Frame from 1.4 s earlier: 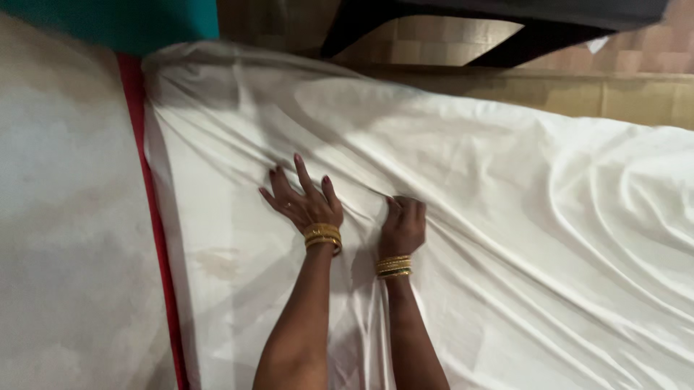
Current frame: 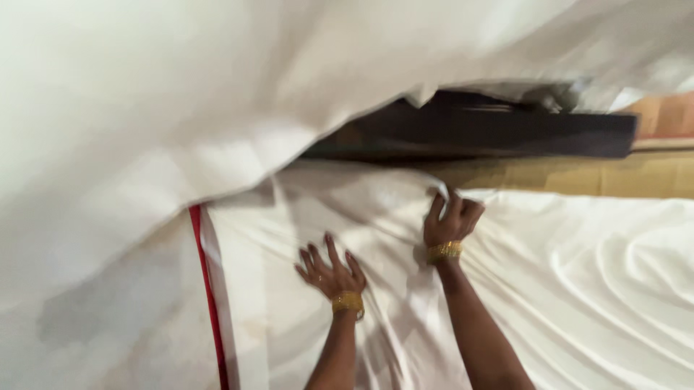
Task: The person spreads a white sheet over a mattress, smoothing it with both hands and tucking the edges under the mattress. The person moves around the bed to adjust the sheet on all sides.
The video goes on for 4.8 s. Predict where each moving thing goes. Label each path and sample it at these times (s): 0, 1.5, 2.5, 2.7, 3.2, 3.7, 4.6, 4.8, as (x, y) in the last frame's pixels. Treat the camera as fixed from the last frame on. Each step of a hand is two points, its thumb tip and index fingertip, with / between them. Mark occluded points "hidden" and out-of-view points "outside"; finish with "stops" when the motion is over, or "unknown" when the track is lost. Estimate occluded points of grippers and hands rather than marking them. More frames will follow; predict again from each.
white bed sheet: (488, 292) (441, 306) (452, 259) (439, 249) (412, 241) (405, 236) (551, 292) (551, 292)
left hand: (345, 252)/(327, 234) (346, 249)/(328, 233) (345, 251)/(328, 234) (346, 251)/(329, 232) (337, 250)/(328, 237) (344, 248)/(327, 235) (338, 243)/(319, 225) (333, 242)/(316, 227)
right hand: (442, 191)/(447, 183) (439, 203)/(451, 191) (310, 164)/(320, 162) (308, 150)/(314, 145) (236, 182)/(244, 165) (228, 164)/(237, 160) (551, 256)/(578, 242) (584, 266)/(621, 260)

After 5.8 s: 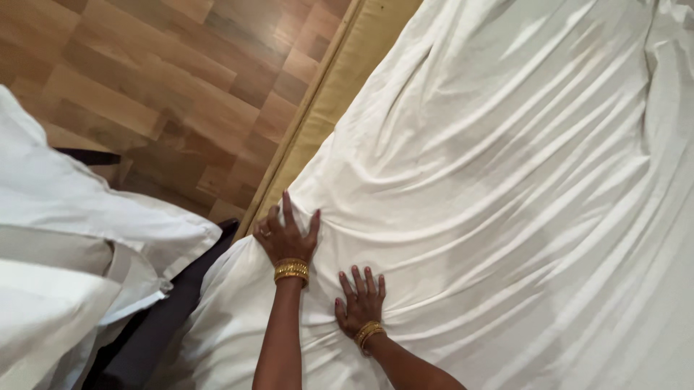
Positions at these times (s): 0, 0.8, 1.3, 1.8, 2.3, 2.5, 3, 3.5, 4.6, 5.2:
white bed sheet: (499, 217) (481, 209) (435, 231) (382, 268) (364, 249) (356, 248) (404, 193) stops
left hand: (317, 214)/(288, 194) (298, 216)/(270, 202) (312, 293)/(295, 287) (277, 250)/(249, 246) (257, 231)/(222, 232) (254, 230)/(237, 233) (251, 235)/(238, 233) (276, 266)/(239, 260) (389, 367)/(342, 369) (453, 370)/(433, 347)
right hand: (339, 301)/(341, 275) (337, 298)/(339, 274) (333, 299)/(328, 276) (276, 183)/(278, 179) (245, 146)/(246, 142) (238, 152)/(238, 149) (335, 254)/(329, 232) (337, 255)/(329, 233) outside (517, 352)/(492, 341)

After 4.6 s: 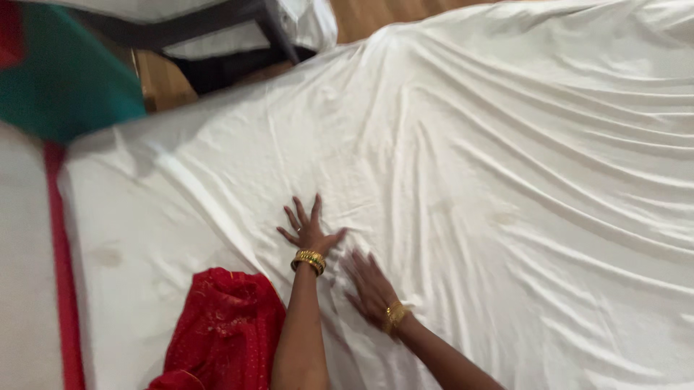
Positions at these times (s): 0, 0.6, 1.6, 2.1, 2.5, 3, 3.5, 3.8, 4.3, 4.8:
white bed sheet: (423, 217) (423, 217) (551, 186) (500, 175) (502, 170) (510, 158) (598, 164) (627, 163) (600, 134) (622, 124)
left hand: (347, 234)/(318, 198) (389, 303)/(389, 271) (505, 129)/(508, 101) (493, 128)/(490, 102) (492, 128)/(492, 105) (493, 132)/(491, 110) (521, 28)/(515, 18) (527, 25)/(520, 12) (530, 31)/(522, 11) (537, 28)/(533, 10)
right hand: (348, 289)/(351, 257) (465, 311)/(450, 280) (526, 104)/(536, 101) (533, 61)/(542, 59) (536, 31)/(542, 27) (538, 32)/(543, 27) (534, 37)/(540, 33) (524, 40)/(539, 32) (659, 21)/(678, 7) (671, 14)/(684, 7)

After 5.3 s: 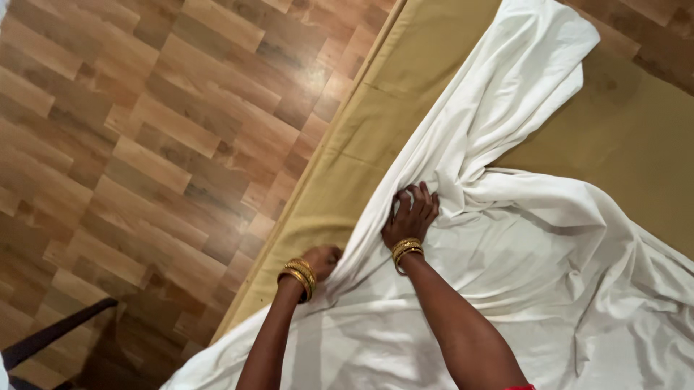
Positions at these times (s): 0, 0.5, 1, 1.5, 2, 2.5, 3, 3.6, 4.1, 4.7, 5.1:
white bed sheet: (488, 271) (464, 266) (411, 252) (411, 252) (381, 222) (393, 218) (377, 192) (380, 214) (365, 224) (365, 243) (367, 237)
left hand: (341, 262)/(343, 252) (302, 215)/(302, 204) (338, 200)/(310, 189) (339, 202)/(313, 186) (340, 206)/(313, 191) (341, 203)/(314, 190) (342, 205)/(314, 192) (345, 207)/(319, 195) (342, 204)/(317, 195) (419, 184)/(389, 202) (420, 182)/(389, 199)
right hand: (394, 201)/(401, 193) (395, 205)/(408, 188) (395, 200)/(404, 185) (394, 199)/(402, 183) (397, 190)/(401, 177) (431, 84)/(436, 84) (425, 90)/(434, 71) (430, 90)/(438, 80) (431, 90)/(436, 83) stops

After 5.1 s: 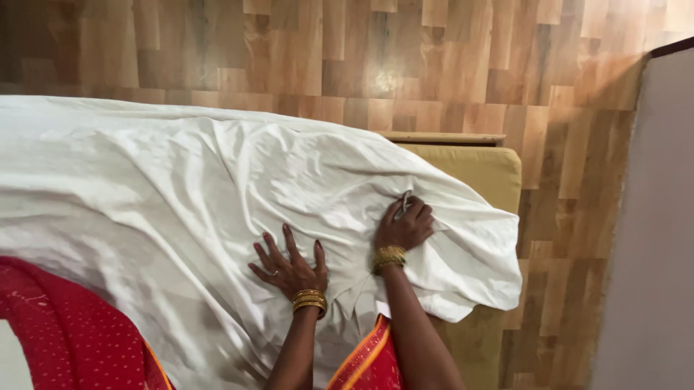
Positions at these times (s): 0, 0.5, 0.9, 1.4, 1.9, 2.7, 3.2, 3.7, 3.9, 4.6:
white bed sheet: (239, 222) (211, 202) (208, 215) (225, 279) outside outside outside outside outside outside
left hand: (318, 241)/(286, 224) (320, 245)/(285, 226) (323, 242)/(283, 223) (317, 245)/(278, 229) (378, 297)/(341, 285) outside outside (456, 382)/(448, 334) outside/(422, 362) (511, 299)/(509, 285)
right hand: (400, 202)/(410, 201) (423, 223)/(441, 209) (424, 221)/(440, 207) (419, 219)/(435, 204) (418, 222)/(429, 208) (542, 292)/(525, 283) (550, 273)/(539, 268) outside outside (516, 181)/(500, 197)

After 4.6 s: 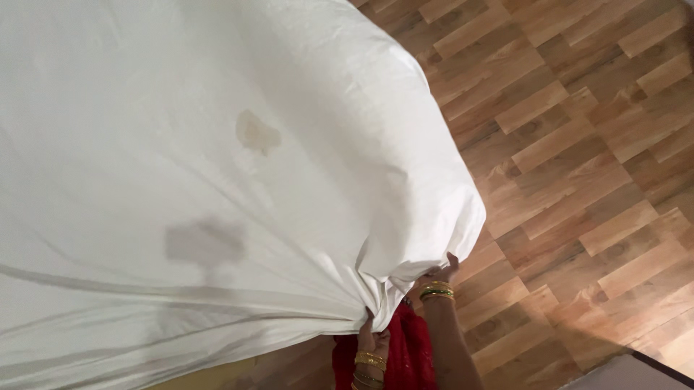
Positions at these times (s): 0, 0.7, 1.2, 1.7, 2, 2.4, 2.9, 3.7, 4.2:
white bed sheet: (217, 179) (275, 183) (267, 178) (269, 186) (240, 200) (218, 228) (223, 257) (211, 269) (223, 265)
left hand: (368, 302)/(376, 302) (391, 313)/(389, 317) (416, 311)/(417, 322) (404, 279)/(382, 272) (389, 282)/(378, 279) (289, 314)/(270, 356) (258, 358)/(261, 365) (249, 382)/(274, 373) (279, 360)/(296, 361)
right hand: (451, 251)/(433, 255) (538, 236)/(540, 235) (468, 248)/(481, 249) (467, 249)/(477, 245) (412, 245)/(417, 243) (336, 306)/(341, 294) (304, 351)/(299, 351) (341, 315)/(340, 327) (322, 338)/(323, 342)

